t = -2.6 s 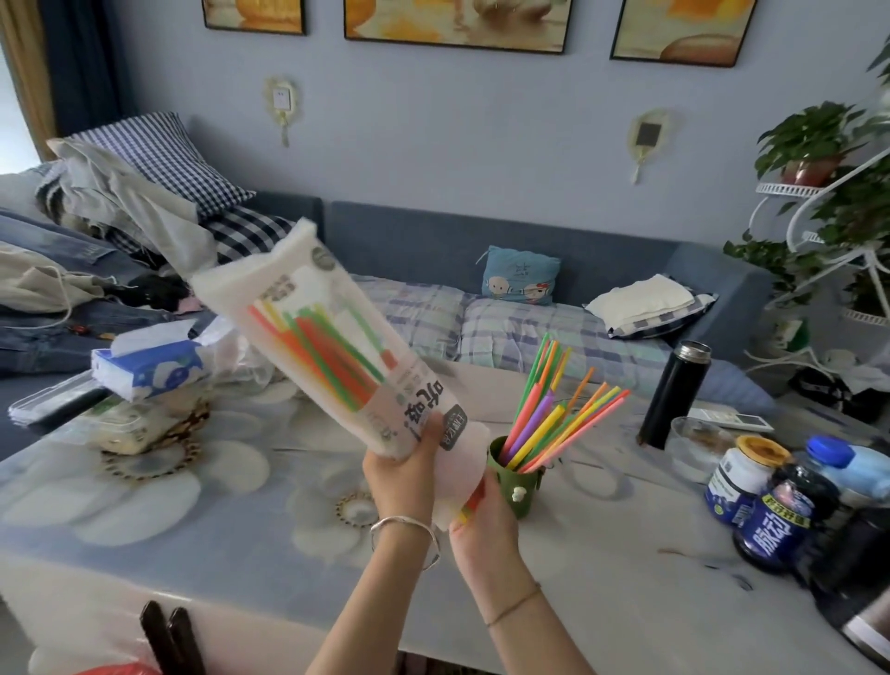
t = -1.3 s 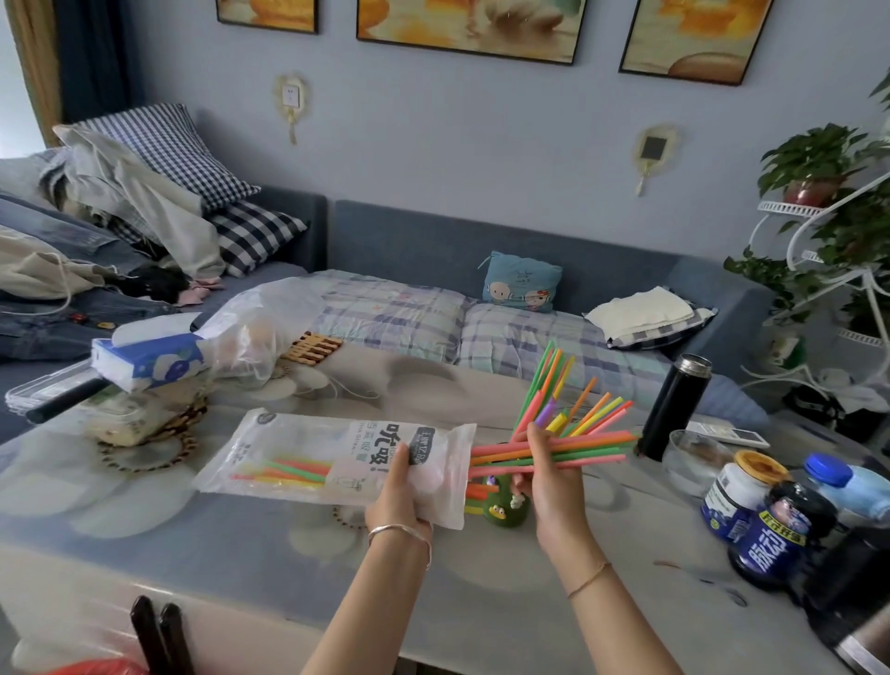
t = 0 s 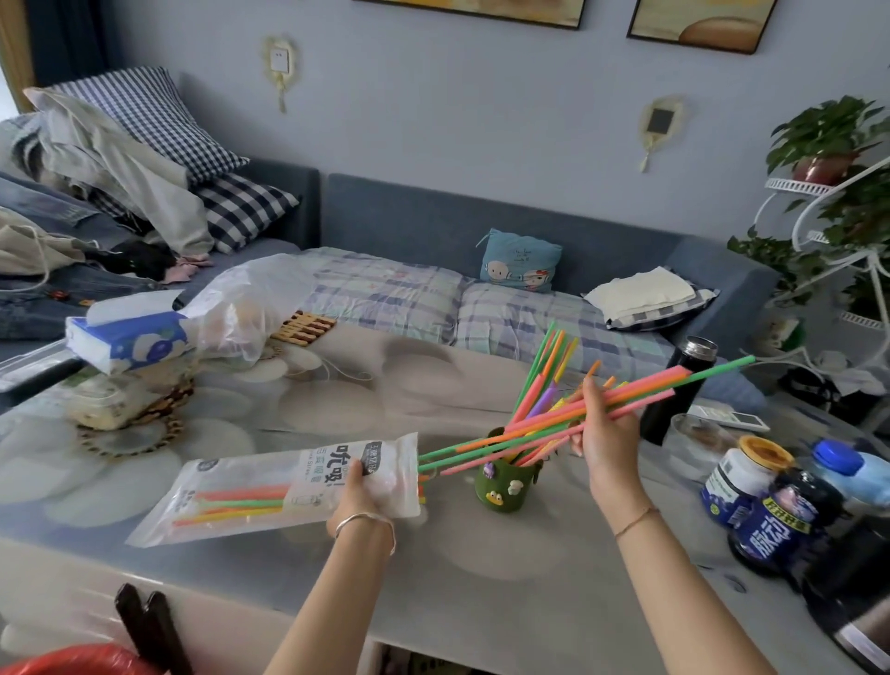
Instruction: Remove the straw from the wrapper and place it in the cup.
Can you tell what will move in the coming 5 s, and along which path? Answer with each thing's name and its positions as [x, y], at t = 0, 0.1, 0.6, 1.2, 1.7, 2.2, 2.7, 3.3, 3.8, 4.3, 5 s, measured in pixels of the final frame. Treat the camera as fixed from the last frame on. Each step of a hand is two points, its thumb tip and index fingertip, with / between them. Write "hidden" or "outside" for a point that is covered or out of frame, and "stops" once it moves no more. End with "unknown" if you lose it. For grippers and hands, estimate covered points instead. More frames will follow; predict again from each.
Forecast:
translucent plastic straw wrapper: [282, 488] [269, 493] [274, 482] [305, 470] [304, 467] [298, 461] [282, 452] [359, 341] [293, 436] [316, 458] [317, 457]
bunch of pink, orange and green straws: [577, 415] [604, 405] [605, 367] [540, 402] [533, 412] hidden hidden hidden hidden hidden hidden
bunch of green, yellow and orange straws: hidden hidden hidden hidden hidden hidden hidden [388, 408] [385, 456] [465, 444] [558, 416]
left hand: [359, 449]/[352, 474] [350, 454]/[342, 482] [356, 453]/[348, 478] [381, 444]/[367, 473] [386, 445]/[373, 470] [385, 435]/[374, 459] [371, 416]/[358, 443] [447, 404]/[435, 406] [380, 411]/[373, 432] [390, 431]/[389, 439] [392, 433]/[388, 441]
right hand: [587, 378]/[571, 405] [606, 366]/[588, 395] [590, 340]/[581, 377] [526, 381]/[528, 401] [559, 358]/[602, 303] [573, 365]/[584, 337] [593, 431]/[585, 426] [500, 454]/[473, 436] [478, 441]/[480, 449] [504, 413]/[498, 426] [527, 389]/[517, 419]

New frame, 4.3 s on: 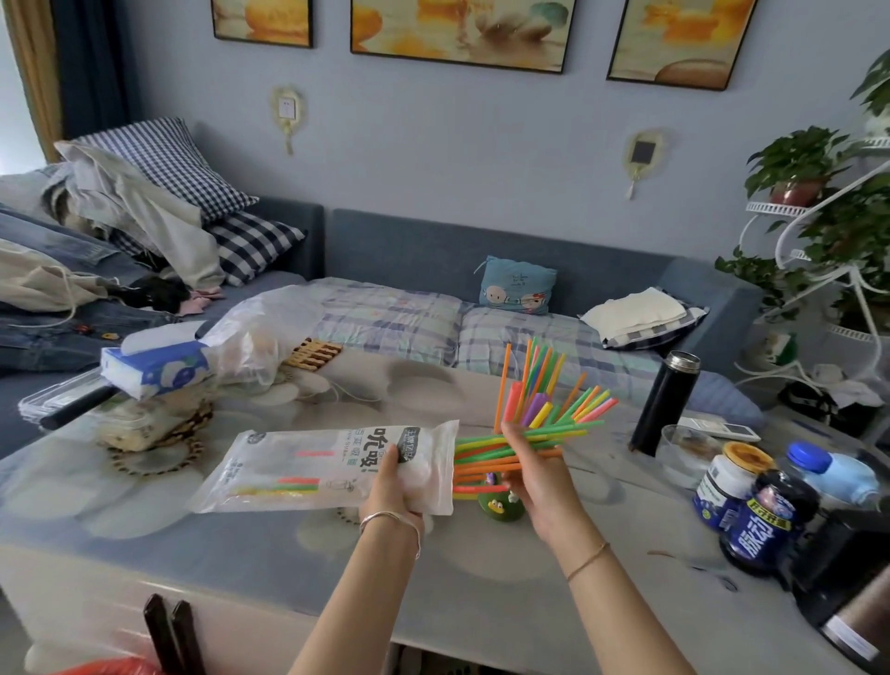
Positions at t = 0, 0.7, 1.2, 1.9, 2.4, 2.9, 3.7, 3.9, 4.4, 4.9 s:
translucent plastic straw wrapper: [331, 469] [331, 468] [343, 471] [321, 486] [326, 476] [320, 466] [388, 345] [375, 346] [308, 464] [329, 475]
bunch of green, yellow and orange straws: [466, 450] [548, 422] [565, 405] [577, 383] [533, 423] [535, 421] hidden hidden hidden hidden
bunch of orange and green straws: hidden hidden hidden hidden hidden hidden [415, 429] [414, 428] [461, 457] [510, 447]
small bunch of pink and yellow straws: hidden hidden hidden hidden hidden hidden [367, 344] [351, 341] [300, 483] [319, 496]
left hand: [398, 442]/[397, 451] [400, 444]/[396, 454] [415, 444]/[403, 466] [387, 458]/[382, 478] [392, 451]/[387, 466] [391, 440]/[380, 459] [453, 414]/[438, 407] [443, 409]/[430, 405] [376, 436]/[374, 459] [404, 446]/[395, 466]
right hand: [500, 421]/[495, 432] [519, 399]/[511, 425] [491, 410]/[484, 435] [533, 398]/[531, 420] [516, 398]/[523, 420] [569, 396]/[591, 391] [448, 479]/[429, 480] [441, 480]/[421, 492] [535, 425]/[535, 436] [502, 418]/[499, 436]

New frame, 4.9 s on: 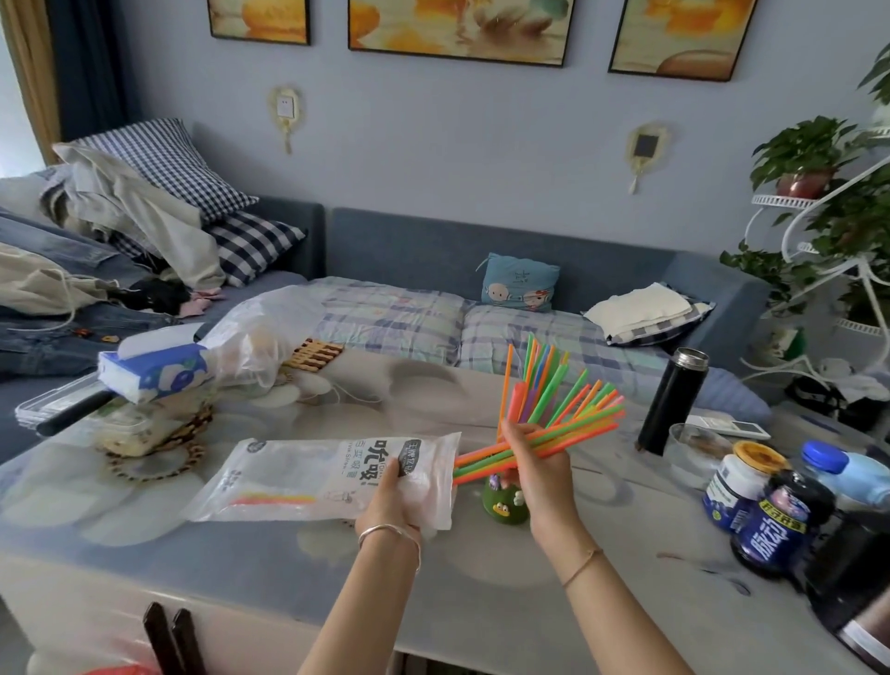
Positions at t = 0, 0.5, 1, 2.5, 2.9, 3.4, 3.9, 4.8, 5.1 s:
translucent plastic straw wrapper: [330, 480] [326, 486] [332, 477] [343, 372] [421, 338] [295, 373] [329, 458] [328, 455] [345, 451]
bunch of orange and green straws: [515, 451] [606, 379] [545, 421] hidden hidden hidden hidden hidden hidden
small bunch of pink and yellow straws: [320, 501] [316, 504] [320, 494] [329, 386] [446, 410] [448, 441] [577, 420] [565, 394] [586, 374]
left hand: [406, 449]/[397, 469] [397, 454]/[393, 476] [402, 456]/[393, 472] [431, 409]/[413, 417] [457, 410]/[442, 406] [391, 392]/[375, 405] [400, 429]/[395, 459] [398, 447]/[382, 467] [415, 445]/[402, 464]
right hand: [506, 420]/[503, 440] [583, 360]/[565, 391] [516, 403]/[521, 417] [488, 472]/[457, 474] [437, 476]/[425, 477] [544, 443]/[552, 463] [584, 398]/[554, 422] [565, 371]/[559, 407] [586, 352]/[577, 382]

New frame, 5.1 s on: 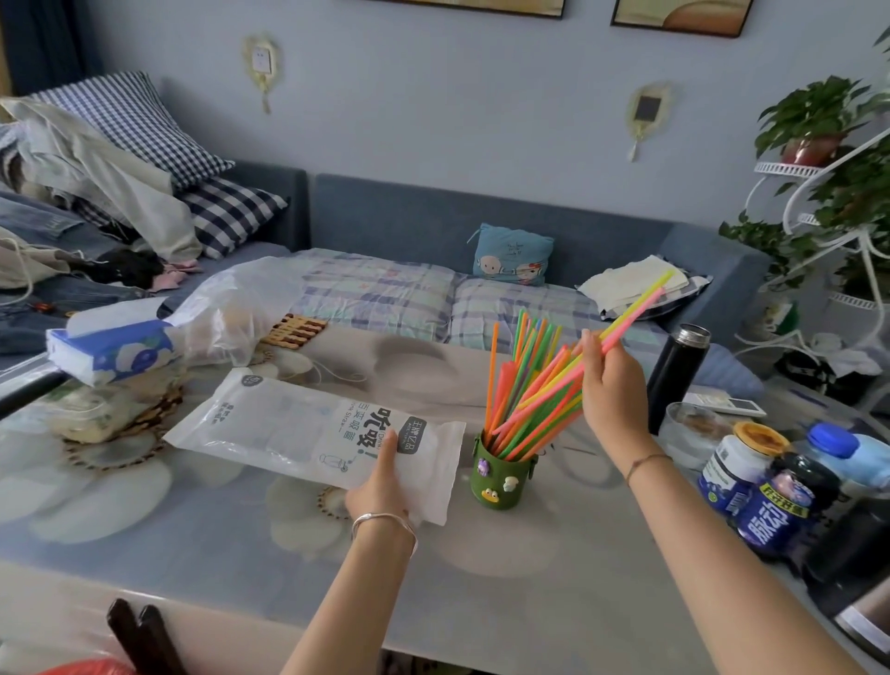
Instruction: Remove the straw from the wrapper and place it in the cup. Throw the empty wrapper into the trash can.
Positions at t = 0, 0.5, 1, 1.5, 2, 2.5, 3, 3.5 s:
translucent plastic straw wrapper: [320, 438] [322, 433] [327, 435] [343, 417] [369, 406] [302, 434] [50, 538] outside
small bunch of pink and yellow straws: [584, 355] [532, 405] [526, 409] hidden hidden hidden hidden hidden
left hand: [396, 431]/[383, 451] [398, 428]/[382, 447] [402, 429]/[386, 449] [416, 427]/[404, 427] [332, 399]/[355, 402] [239, 471]/[245, 498] outside outside
right hand: [585, 330]/[574, 363] [515, 376]/[518, 391] [529, 369]/[549, 324] [506, 386]/[511, 355] [462, 469]/[477, 474] [346, 451]/[361, 468] [136, 571]/[165, 540] [124, 619]/[129, 616]

